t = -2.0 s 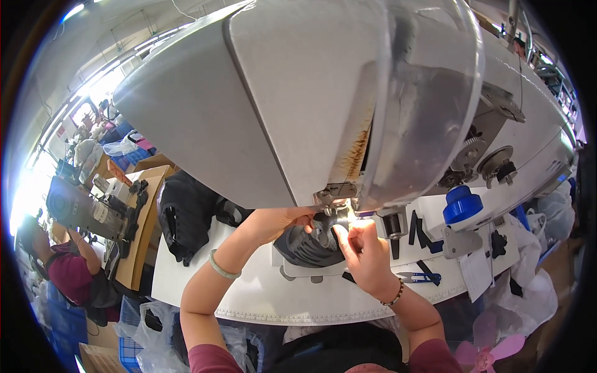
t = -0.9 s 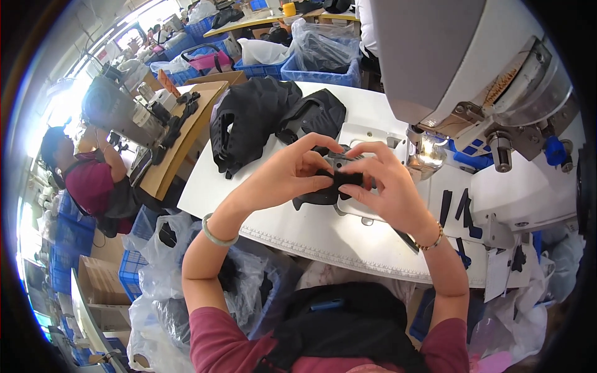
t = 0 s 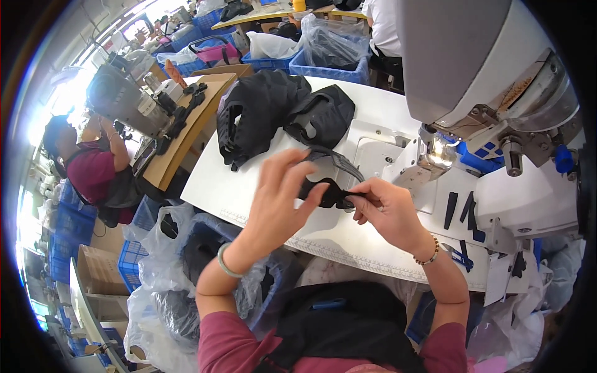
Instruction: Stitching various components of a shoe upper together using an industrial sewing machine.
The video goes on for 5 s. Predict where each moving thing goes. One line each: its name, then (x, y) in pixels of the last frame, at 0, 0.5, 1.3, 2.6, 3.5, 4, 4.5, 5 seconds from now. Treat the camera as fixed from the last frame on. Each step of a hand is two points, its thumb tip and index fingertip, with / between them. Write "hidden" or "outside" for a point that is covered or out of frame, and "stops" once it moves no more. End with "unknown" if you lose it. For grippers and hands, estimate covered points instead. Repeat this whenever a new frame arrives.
black shoe upper: (328, 182) (327, 175) (321, 170) (332, 173) (327, 179) (326, 178) (325, 186) (323, 187)
left hand: (320, 187)/(315, 179) (327, 223)/(331, 226) (325, 212)/(333, 219) (353, 220)/(356, 220) (353, 211)/(354, 203) (345, 211)/(352, 200) (345, 221)/(342, 206) (342, 227)/(340, 213)
right hand: (353, 205)/(349, 193) (335, 223)/(329, 213) (345, 220)/(345, 213) (368, 192)/(361, 199) (369, 193)/(361, 201) (367, 194)/(359, 202) (356, 208)/(357, 206) (355, 209)/(353, 212)

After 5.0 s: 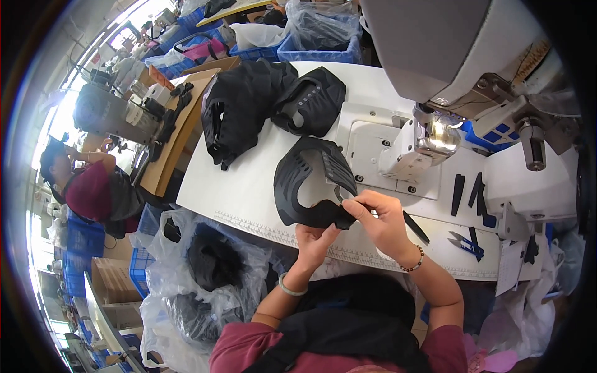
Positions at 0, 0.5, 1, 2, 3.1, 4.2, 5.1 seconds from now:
black shoe upper: (312, 182) (303, 182) (301, 183) (297, 186) hidden hidden hidden
black shoe upper: (311, 101) (311, 101) (311, 101) (311, 101) (318, 98) (307, 78) (320, 145)
left hand: (337, 224)/(335, 209) (322, 217)/(334, 207) (277, 202)/(312, 197) (239, 190)/(259, 178) (329, 117)/(308, 103) (295, 86)/(299, 88) (271, 106)/(296, 107)
right hand: (348, 204)/(347, 208) (345, 200)/(343, 206) (339, 197)/(337, 206) (314, 248)/(300, 244) (326, 223)/(323, 214) (347, 168)/(348, 138) (341, 192)/(325, 195)

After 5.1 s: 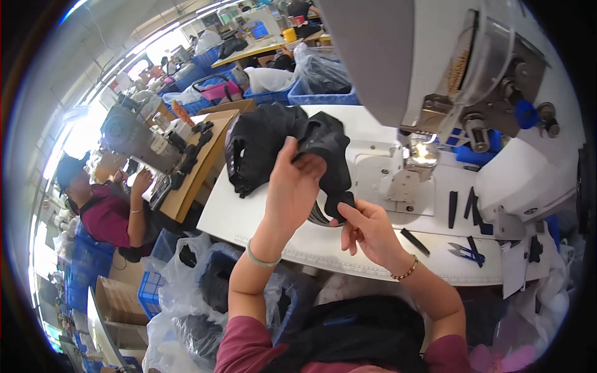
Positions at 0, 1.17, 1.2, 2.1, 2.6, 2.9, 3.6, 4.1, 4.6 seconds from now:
black shoe upper: (326, 173) (396, 178) (397, 179) (382, 179) stops
short black webbing strip: (415, 242) (415, 242) (415, 242) (407, 244) (414, 243) (411, 241) (412, 229) stops
left hand: (288, 142)/(307, 142) (387, 149)/(393, 145) (388, 149)/(393, 145) (387, 254)/(402, 239) (408, 246)/(415, 233) (407, 240)/(411, 231) (401, 227)/(403, 227) (400, 225)/(401, 223) (406, 224)/(405, 222)
right hand: (345, 207)/(333, 213) (408, 180)/(399, 185) (408, 181)/(399, 185) (413, 249)/(415, 249) (415, 245)/(419, 239) (412, 243)/(417, 237) (419, 236)/(421, 229) (416, 241)/(422, 224) (415, 238)/(420, 222)

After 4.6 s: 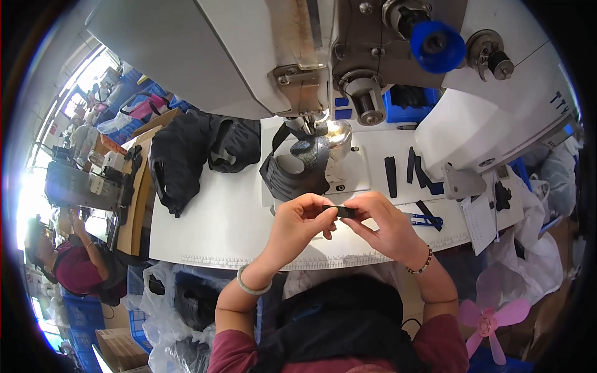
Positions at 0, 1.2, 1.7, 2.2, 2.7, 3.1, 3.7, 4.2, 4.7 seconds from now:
black shoe upper: (296, 166) (304, 175) (303, 174) (298, 175) (303, 174) (302, 175) (253, 214) (231, 214) (246, 213)
short black webbing strip: (343, 212) (315, 156) (316, 155) (318, 156) (322, 146) (301, 159) (263, 183) (231, 205) (249, 236)
left hand: (334, 211)/(334, 208) (300, 144)/(303, 149) (302, 143)/(302, 149) (302, 143)/(307, 138) (303, 134)/(306, 130) (305, 130)/(311, 133) (242, 228)/(247, 212) (231, 199)/(228, 171) (232, 202)/(227, 188)
right hand: (349, 223)/(349, 206) (323, 180)/(324, 150) (323, 175)/(323, 148) (324, 178)/(325, 152) (327, 166)/(341, 154) (333, 166)/(345, 159) (273, 234)/(251, 189) (247, 198)/(240, 182) (281, 234)/(266, 236)

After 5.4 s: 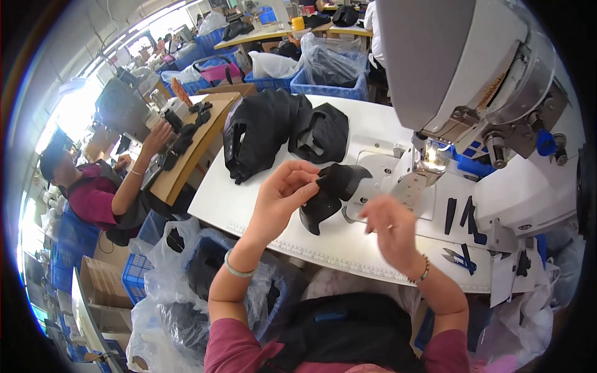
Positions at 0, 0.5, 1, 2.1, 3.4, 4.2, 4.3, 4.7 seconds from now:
black shoe upper: (331, 194) (369, 193) (393, 189) (401, 183) (391, 192) (315, 200) (314, 198) (326, 197)
left hand: (315, 187)/(314, 172) (363, 169)/(364, 161) (400, 165)/(394, 146) (407, 161)/(411, 157) (402, 147)/(408, 138) (305, 213)/(320, 162) (307, 204)/(318, 158) (318, 196)/(321, 160)
right hand: (365, 210)/(363, 208) (373, 213)/(372, 214) (410, 185)/(405, 193) (416, 187)/(410, 184) (417, 184)/(413, 185) (340, 198)/(334, 184) (340, 201)/(334, 186) (352, 229)/(342, 220)

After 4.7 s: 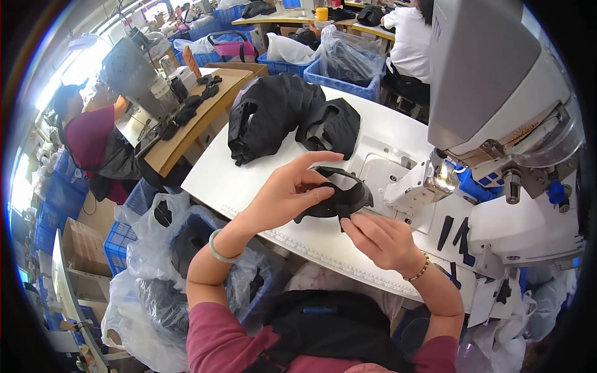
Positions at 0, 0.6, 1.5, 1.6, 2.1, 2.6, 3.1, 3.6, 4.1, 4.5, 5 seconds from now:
black shoe upper: (329, 126) (329, 126) (329, 126) (329, 126) (332, 129) (314, 105) (383, 188) (408, 188) (404, 191) (399, 187) (390, 182)
left hand: (329, 193)/(337, 158) (317, 213)/(316, 192) (308, 135)/(310, 129) (334, 138)/(323, 129) (334, 125)/(323, 121) (292, 97)/(295, 103) (378, 156)/(380, 174) (414, 157)/(408, 162) (411, 162)/(414, 165) (410, 153)/(407, 155) (413, 247)/(415, 243)
right hand: (357, 232)/(350, 222) (347, 233)/(353, 218) (249, 179)/(250, 176) (238, 191)/(234, 181) (341, 232)/(336, 223) (344, 205)/(351, 171) (387, 214)/(378, 217) (430, 194)/(421, 198) (417, 202)/(413, 203) (442, 242)/(450, 238) (438, 237)/(441, 238)

